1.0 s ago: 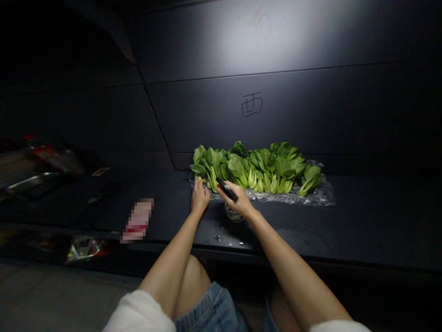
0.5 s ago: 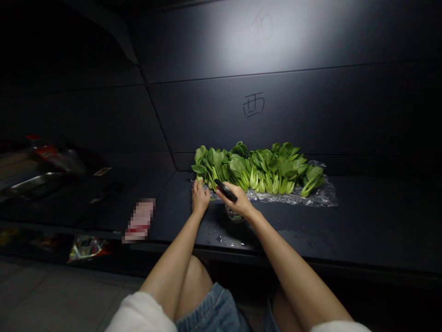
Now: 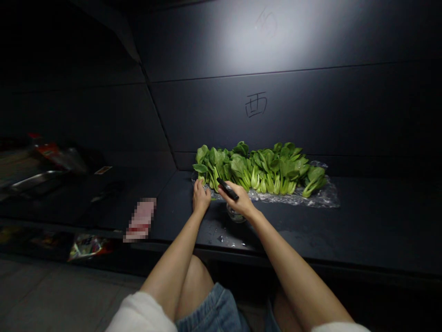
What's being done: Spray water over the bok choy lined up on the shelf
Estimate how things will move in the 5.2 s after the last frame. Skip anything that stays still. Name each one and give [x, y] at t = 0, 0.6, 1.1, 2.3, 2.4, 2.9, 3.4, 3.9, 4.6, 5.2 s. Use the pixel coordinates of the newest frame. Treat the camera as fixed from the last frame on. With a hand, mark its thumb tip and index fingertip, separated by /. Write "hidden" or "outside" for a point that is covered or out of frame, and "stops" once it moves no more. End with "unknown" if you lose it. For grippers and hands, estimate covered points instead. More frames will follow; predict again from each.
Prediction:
clear spray bottle with black trigger head: [233, 203] [232, 203] [232, 203] [236, 203] [237, 203] [241, 203] [248, 202] [255, 201] [262, 199] [269, 200]
left hand: [207, 189]/[203, 179] [208, 190]/[204, 180] [208, 190]/[205, 180] [208, 190]/[206, 180] [208, 190]/[206, 180] [209, 190]/[206, 180] [209, 191]/[208, 180] [210, 189]/[210, 179] [219, 188]/[217, 176] [240, 196]/[236, 178]
right hand: [218, 190]/[218, 191] [216, 193]/[217, 193] [216, 193]/[216, 193] [223, 189]/[224, 193] [224, 188]/[225, 193] [230, 187]/[231, 191] [238, 184]/[238, 189] [247, 182]/[245, 187] [255, 181]/[253, 182] [263, 181]/[260, 182]

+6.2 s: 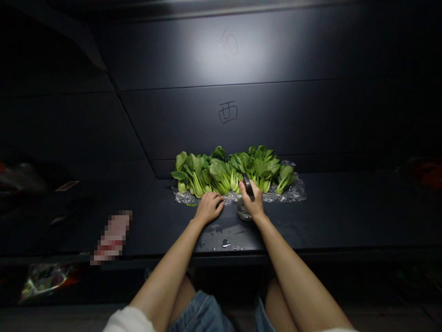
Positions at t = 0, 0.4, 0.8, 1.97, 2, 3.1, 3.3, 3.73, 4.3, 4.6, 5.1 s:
clear spray bottle with black trigger head: [247, 200] [252, 200] [259, 199] [268, 198] [268, 198] [273, 200] [265, 200] [257, 200] [250, 200] [248, 200] [240, 201]
left hand: [224, 203]/[225, 201] [224, 203]/[225, 200] [224, 203]/[225, 200] [223, 203]/[225, 201] [223, 202]/[225, 201] [223, 202]/[225, 200] [223, 202]/[225, 200] [223, 202]/[225, 200] [223, 202]/[225, 200] [220, 199]/[223, 199] [206, 194]/[210, 194]
right hand: [241, 182]/[240, 187] [247, 182]/[247, 188] [256, 181]/[254, 186] [266, 180]/[264, 181] [267, 180]/[264, 181] [271, 181]/[268, 183] [263, 181]/[260, 185] [253, 182]/[251, 187] [245, 182]/[244, 185] [242, 182]/[242, 185] [234, 183]/[234, 187]

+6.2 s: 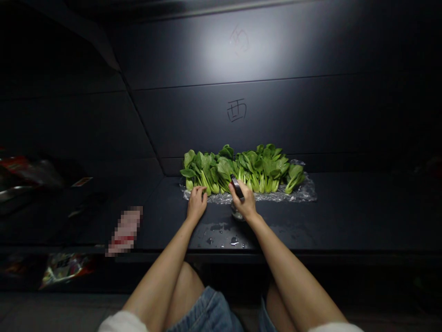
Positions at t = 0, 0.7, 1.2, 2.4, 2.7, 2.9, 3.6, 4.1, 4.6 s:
clear spray bottle with black trigger head: [238, 201] [234, 201] [232, 200] [228, 201] [227, 200] [227, 200] [223, 200] [220, 200] [218, 200]
left hand: [205, 193]/[207, 188] [202, 192]/[204, 187] [202, 192]/[204, 187] [202, 192]/[204, 187] [201, 192]/[203, 187] [199, 191]/[201, 186] [189, 193]/[189, 188] stops
right hand: [230, 185]/[229, 186] [224, 185]/[224, 186] [223, 185]/[223, 186] [218, 185]/[217, 186] [218, 185]/[218, 189] [217, 185]/[217, 187] [213, 186]/[213, 188] [210, 186]/[210, 187] [209, 186]/[209, 187]

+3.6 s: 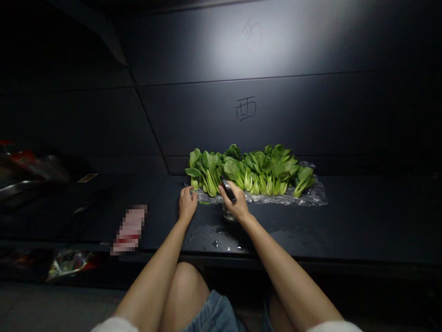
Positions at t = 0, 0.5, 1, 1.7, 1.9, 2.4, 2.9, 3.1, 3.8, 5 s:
clear spray bottle with black trigger head: [230, 202] [227, 202] [224, 202] [218, 201] [216, 202] [211, 202] [208, 201] [207, 202] [203, 200] [213, 200]
left hand: [193, 192]/[194, 188] [193, 192]/[194, 188] [193, 192]/[194, 188] [193, 193]/[194, 188] [191, 193]/[193, 188] [187, 194]/[189, 187] [184, 193]/[187, 186] [183, 194]/[185, 187] [180, 193]/[181, 187] [179, 191]/[181, 186]
right hand: [220, 187]/[219, 189] [217, 187]/[217, 188] [216, 187]/[215, 188] [207, 189]/[207, 189] [205, 189]/[205, 191] [200, 189]/[201, 190] [196, 188]/[197, 189] [196, 188]/[197, 190] [191, 190]/[192, 189] [203, 186]/[203, 187]

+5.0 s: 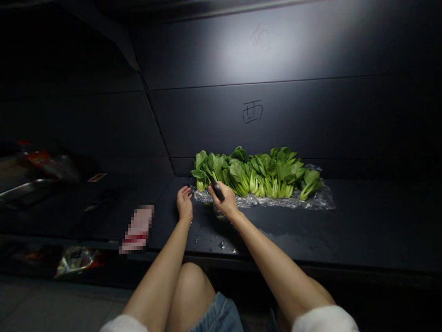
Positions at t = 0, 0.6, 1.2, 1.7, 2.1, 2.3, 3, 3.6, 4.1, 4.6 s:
clear spray bottle with black trigger head: [220, 201] [229, 200] [233, 200] [239, 199] [250, 201] [256, 200] [262, 200] stops
left hand: [185, 192]/[187, 187] [187, 192]/[190, 187] [188, 192]/[191, 188] [197, 193]/[200, 188] [213, 190]/[215, 186] [225, 189]/[227, 184] [243, 185]/[234, 176] [233, 183]/[233, 177] [236, 185]/[232, 178] [236, 186]/[229, 174]
right hand: [210, 187]/[210, 188] [221, 185]/[220, 186] [226, 184]/[225, 186] [233, 184]/[232, 187] [245, 184]/[243, 188] [252, 183]/[250, 188] [259, 183]/[256, 186] stops

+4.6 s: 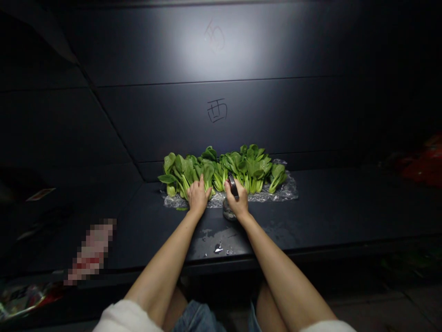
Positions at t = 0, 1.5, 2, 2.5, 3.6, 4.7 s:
clear spray bottle with black trigger head: [232, 199] [234, 199] [234, 200] [236, 200] [232, 202] [244, 201]
right hand: [227, 182]/[225, 185] [227, 183]/[225, 186] [227, 183]/[226, 189] [228, 184]/[226, 186] [220, 189]/[219, 190] [238, 183]/[236, 187]

